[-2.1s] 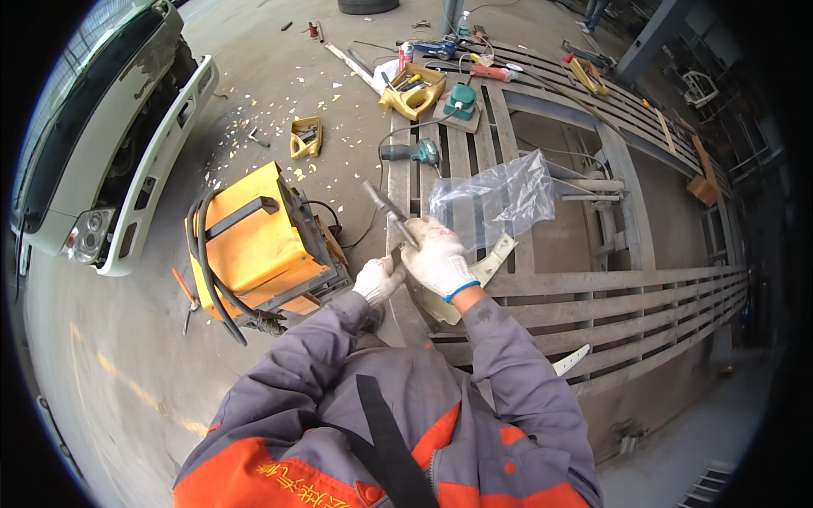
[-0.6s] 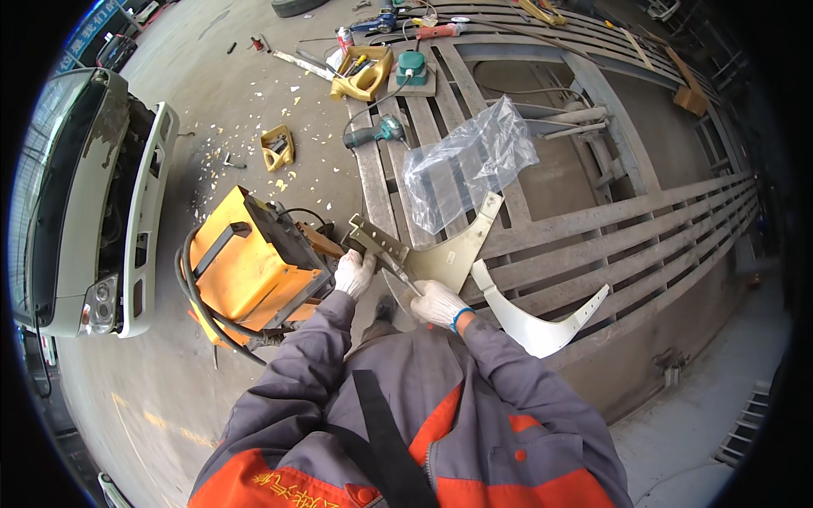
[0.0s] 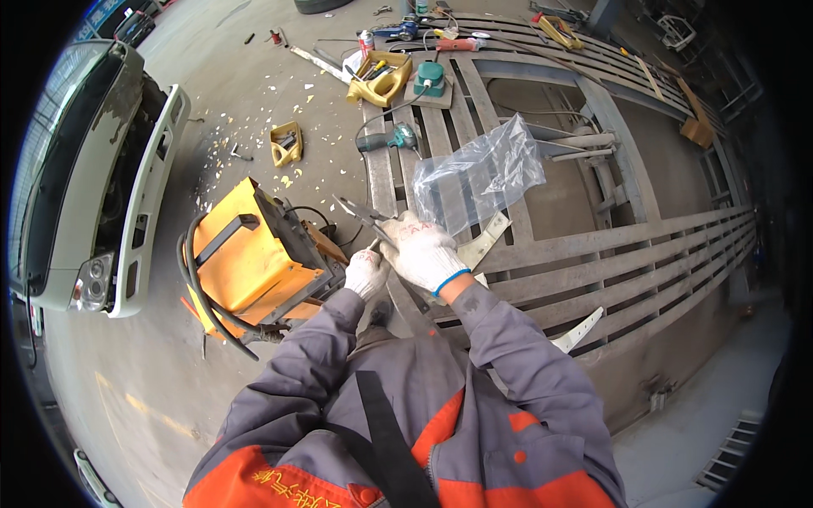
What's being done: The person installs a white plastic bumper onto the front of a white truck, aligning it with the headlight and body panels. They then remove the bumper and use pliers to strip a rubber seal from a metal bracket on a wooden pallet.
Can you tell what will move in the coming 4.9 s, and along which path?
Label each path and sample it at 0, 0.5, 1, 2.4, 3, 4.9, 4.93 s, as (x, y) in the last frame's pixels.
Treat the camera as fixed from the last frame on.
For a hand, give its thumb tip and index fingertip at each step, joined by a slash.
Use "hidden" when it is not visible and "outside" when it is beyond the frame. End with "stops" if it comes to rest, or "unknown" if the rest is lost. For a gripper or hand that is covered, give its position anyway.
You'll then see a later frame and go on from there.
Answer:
metal pliers: (368, 221) (385, 192) (384, 188) (419, 288) (416, 286) stops
gray rubber seal strip: (380, 254) (384, 237) (381, 245) (383, 253) (382, 253) (378, 267) (377, 260)
left hand: (386, 257)/(380, 264) (402, 263)/(397, 253) (396, 270)/(391, 261) (391, 268)/(395, 264) (389, 269)/(392, 266) (377, 262)/(383, 259) (378, 261)/(384, 259)
right hand: (386, 248)/(391, 234) (401, 223)/(408, 207) (396, 221)/(400, 207) (432, 320)/(434, 303) stops

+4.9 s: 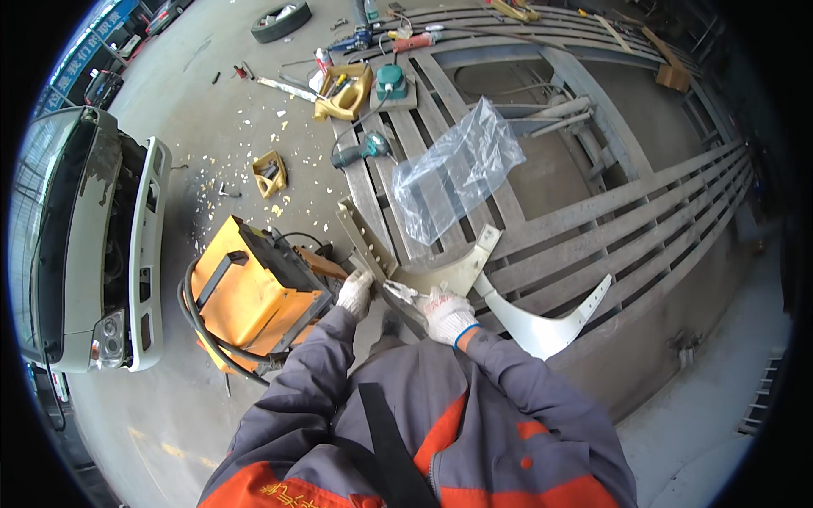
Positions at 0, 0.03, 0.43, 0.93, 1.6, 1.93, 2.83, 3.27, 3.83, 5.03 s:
metal pliers: (405, 293) (405, 291) (399, 293) (402, 291) (400, 293) (398, 288) (393, 184) (409, 180) (407, 177) (409, 282)
cream curved metal bracket: (426, 272) (426, 269) (419, 270) (417, 270) (416, 274) (415, 272) (411, 279) (409, 274) (414, 270) (421, 255)
gray rubber seal strip: (372, 276) (369, 270) (351, 267) (354, 267) (348, 263) (349, 259) (363, 257) (363, 254) (374, 246) (360, 249)
left hand: (370, 271)/(376, 267) (370, 270)/(376, 267) (365, 273)/(367, 270) (370, 272)/(374, 275) (371, 272)/(366, 283) (372, 267)/(368, 276) (382, 265)/(375, 274) (386, 263)/(377, 272) (400, 269)/(385, 283) (379, 258)/(372, 268)
right hand: (430, 315)/(431, 307) (430, 313)/(431, 306) (420, 314)/(421, 305) (429, 314)/(427, 303) (421, 324)/(421, 309) (419, 322)/(421, 307) (371, 227)/(388, 208) (382, 217)/(397, 211) (384, 217)/(401, 208) (430, 314)/(429, 292)

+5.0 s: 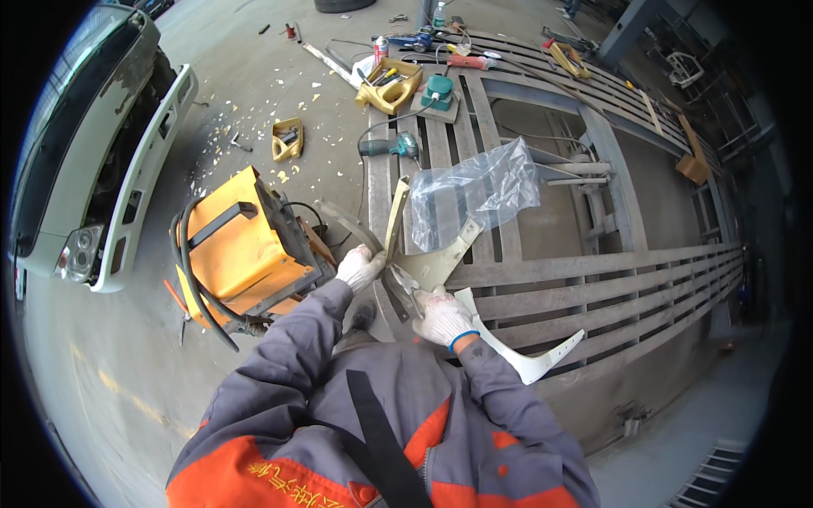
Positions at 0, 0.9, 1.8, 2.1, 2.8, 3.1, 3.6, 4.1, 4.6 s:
metal pliers: (408, 286) (402, 282) (430, 214) (447, 208) (431, 210) (429, 238) (413, 302) (418, 310) (421, 310)
gray rubber seal strip: (367, 241) (365, 253) (377, 239) (386, 253) (379, 260) (370, 257) (371, 263) (375, 265) (379, 265)
left hand: (383, 255)/(372, 262) (381, 262)/(383, 256) (391, 259)/(390, 255) (398, 264)/(393, 258) (391, 276)/(389, 275) (380, 276)/(378, 272) (386, 277)/(386, 273) stops
right hand: (420, 321)/(423, 301) (416, 313)/(418, 299) (405, 237)/(422, 238) (415, 221)/(425, 226) (402, 223)/(409, 230) (413, 267)/(422, 262) (415, 317)/(409, 316) (417, 322)/(413, 321) (424, 324)/(421, 320)

